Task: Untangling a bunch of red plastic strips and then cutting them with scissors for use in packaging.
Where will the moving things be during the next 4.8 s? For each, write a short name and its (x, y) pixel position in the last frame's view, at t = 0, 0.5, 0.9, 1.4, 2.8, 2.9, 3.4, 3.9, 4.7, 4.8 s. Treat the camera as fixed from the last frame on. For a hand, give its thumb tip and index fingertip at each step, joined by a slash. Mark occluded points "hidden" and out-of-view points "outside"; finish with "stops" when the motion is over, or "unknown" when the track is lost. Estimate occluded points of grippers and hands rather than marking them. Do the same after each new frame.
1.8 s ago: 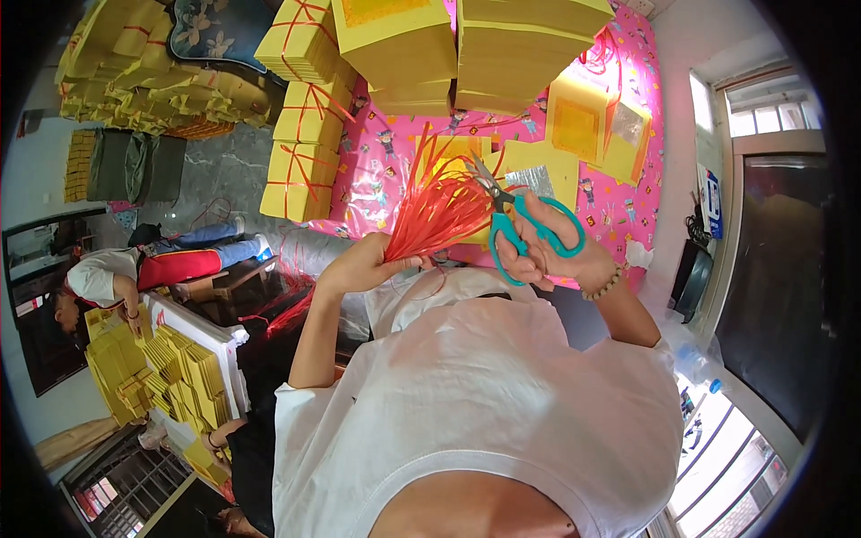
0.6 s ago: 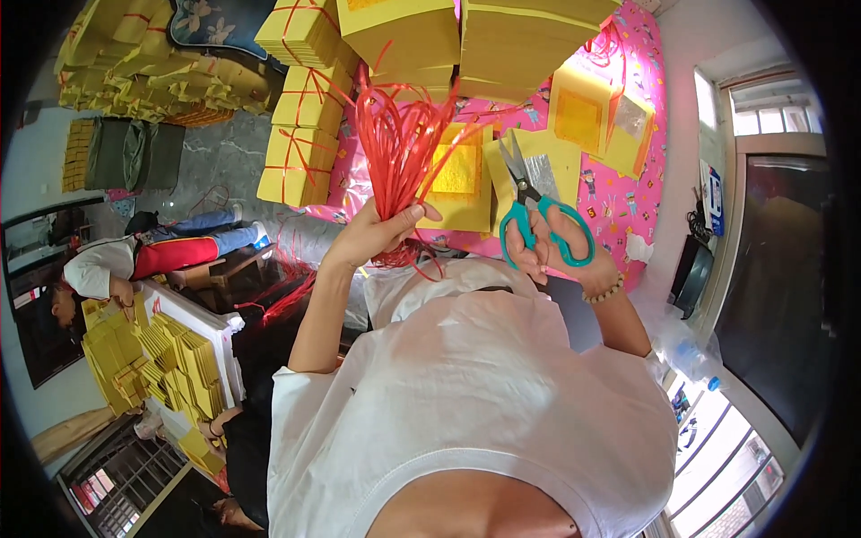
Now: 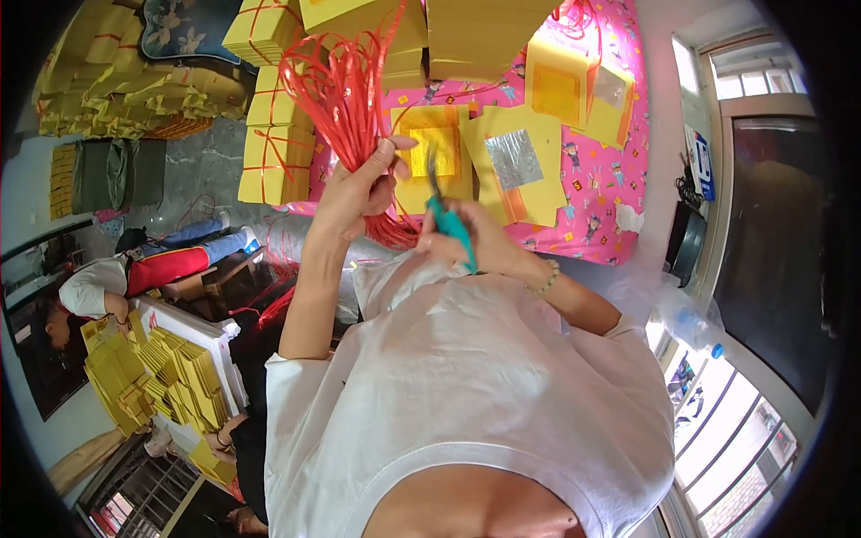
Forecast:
bunch of red plastic strips: (350, 118) (269, 137) (254, 155) (312, 136) (241, 218) (237, 227) (205, 258) (257, 235) (345, 173) (352, 176)
teal-handled scissors: (445, 218) (628, 90) (613, 92) (577, 92) (528, 138) (532, 138) (582, 123) (622, 75) (452, 208) (440, 225)
single red plastic strip: hidden (531, 137) (516, 135) (498, 182) (476, 206) (477, 207) (469, 213) (475, 102) (533, 101) (533, 101)
left hand: (386, 141)/(411, 141) (304, 153)/(331, 156) (293, 174)/(319, 181) (351, 168)/(371, 179) (278, 231)/(298, 234) (272, 239)/(293, 240) (240, 264)/(261, 263) (296, 255)/(319, 261) (380, 210)/(395, 222) (385, 215)/(397, 220)
right hand: (423, 249)/(426, 237) (608, 86)/(610, 89) (599, 89)/(605, 94) (564, 96)/(577, 93) (521, 152)/(535, 147) (524, 152)/(538, 150) (531, 141)/(540, 136) (594, 57)/(599, 65) (447, 235)/(442, 221) (444, 253)/(438, 247)

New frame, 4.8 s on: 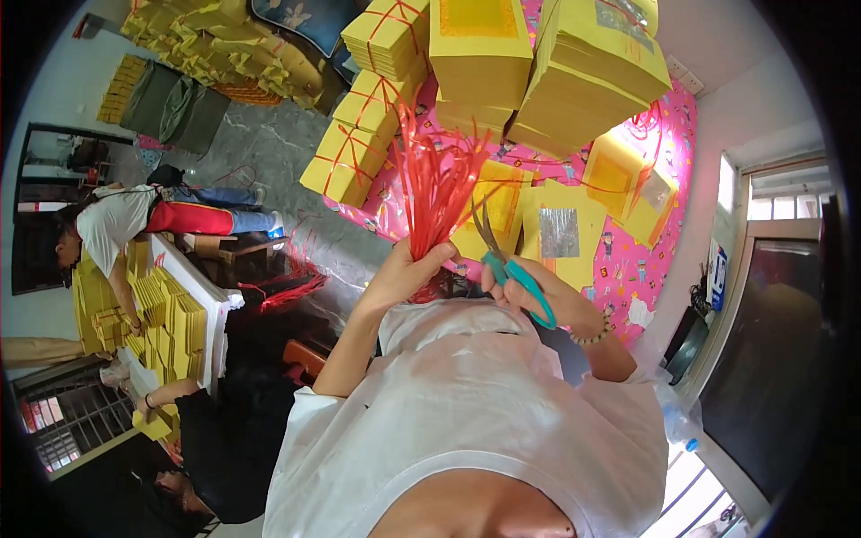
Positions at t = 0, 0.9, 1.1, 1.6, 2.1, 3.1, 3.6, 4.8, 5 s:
bunch of red plastic strips: (430, 199) (465, 224) (465, 224) (463, 228) (465, 234) (461, 232) (465, 240) (453, 211) (457, 216)
teal-handled scissors: (502, 266) (529, 240) (534, 240) (525, 274) (525, 256) (540, 237) (515, 252) (523, 268) (520, 257)
left hand: (450, 243)/(454, 252) (462, 271)/(448, 260) (464, 268)/(453, 261) (461, 267)/(458, 278) (458, 277)/(458, 280) (453, 280)/(454, 279) (455, 284)/(455, 287) (456, 258)/(454, 264) (458, 262)/(458, 266)
right hand: (501, 290)/(491, 285) (544, 231)/(511, 279) (549, 235)/(528, 286) (545, 270)/(517, 310) (547, 249)/(514, 302) (569, 234)/(534, 290) (532, 241)/(510, 299) (546, 260)/(512, 317) (535, 247)/(506, 301)

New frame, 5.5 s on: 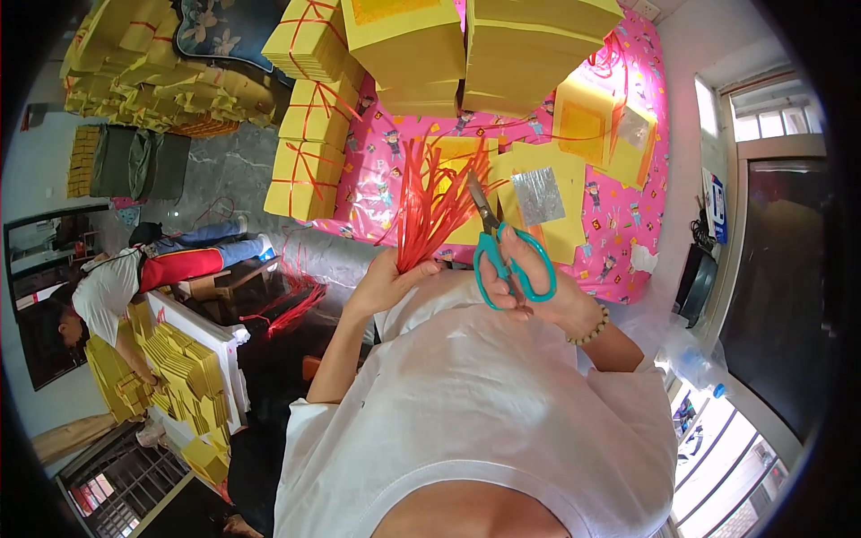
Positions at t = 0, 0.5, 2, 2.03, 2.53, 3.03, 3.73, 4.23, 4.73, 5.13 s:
teal-handled scissors: (496, 235) (495, 252) (510, 257) (511, 258) (517, 223) (505, 270) (480, 255) (480, 243) (482, 247) (493, 246)
left hand: (436, 268)/(437, 263) (437, 271)/(429, 266) (412, 244)/(434, 274) (409, 242)/(434, 275) (405, 243)/(433, 284) (427, 247)/(438, 271) (433, 252)/(442, 260) (439, 257)/(437, 259) (429, 251)/(436, 268) (428, 251)/(437, 270)
right hand: (510, 225)/(496, 281) (517, 240)/(490, 310) (534, 252)/(511, 307) (532, 250)/(509, 305) (533, 212)/(509, 273) (538, 262)/(507, 319) (486, 242)/(474, 298) (492, 228)/(477, 283) (485, 240)/(485, 288) (499, 249)/(497, 296)

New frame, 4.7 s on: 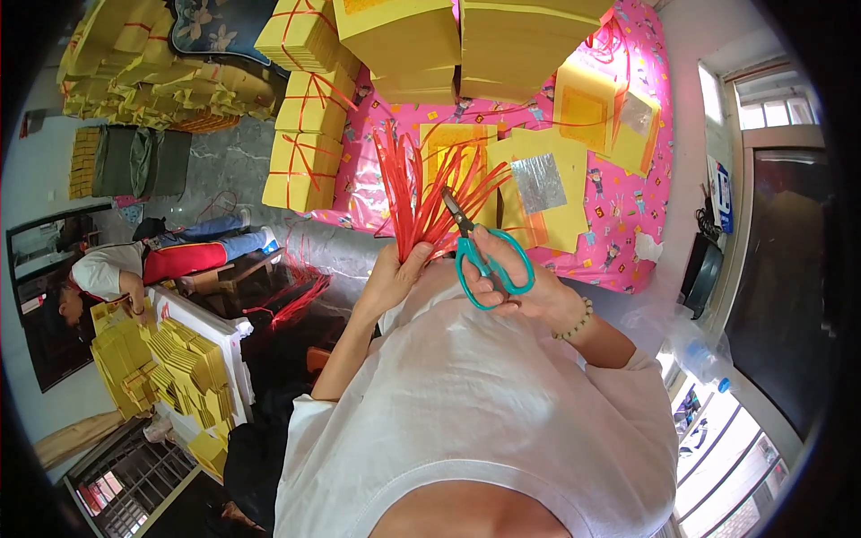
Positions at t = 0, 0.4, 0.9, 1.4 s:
bunch of red plastic strips: (418, 204) (418, 205) (306, 207) (242, 212)
teal-handled scissors: (472, 235) (484, 234) (540, 193) (516, 197)
left hand: (426, 240)/(433, 257) (424, 240)/(434, 259) (330, 234)/(349, 253) (256, 221)/(290, 247)
right hand: (480, 228)/(481, 278) (495, 237)/(494, 286) (546, 210)/(560, 193) (393, 305)/(377, 238)

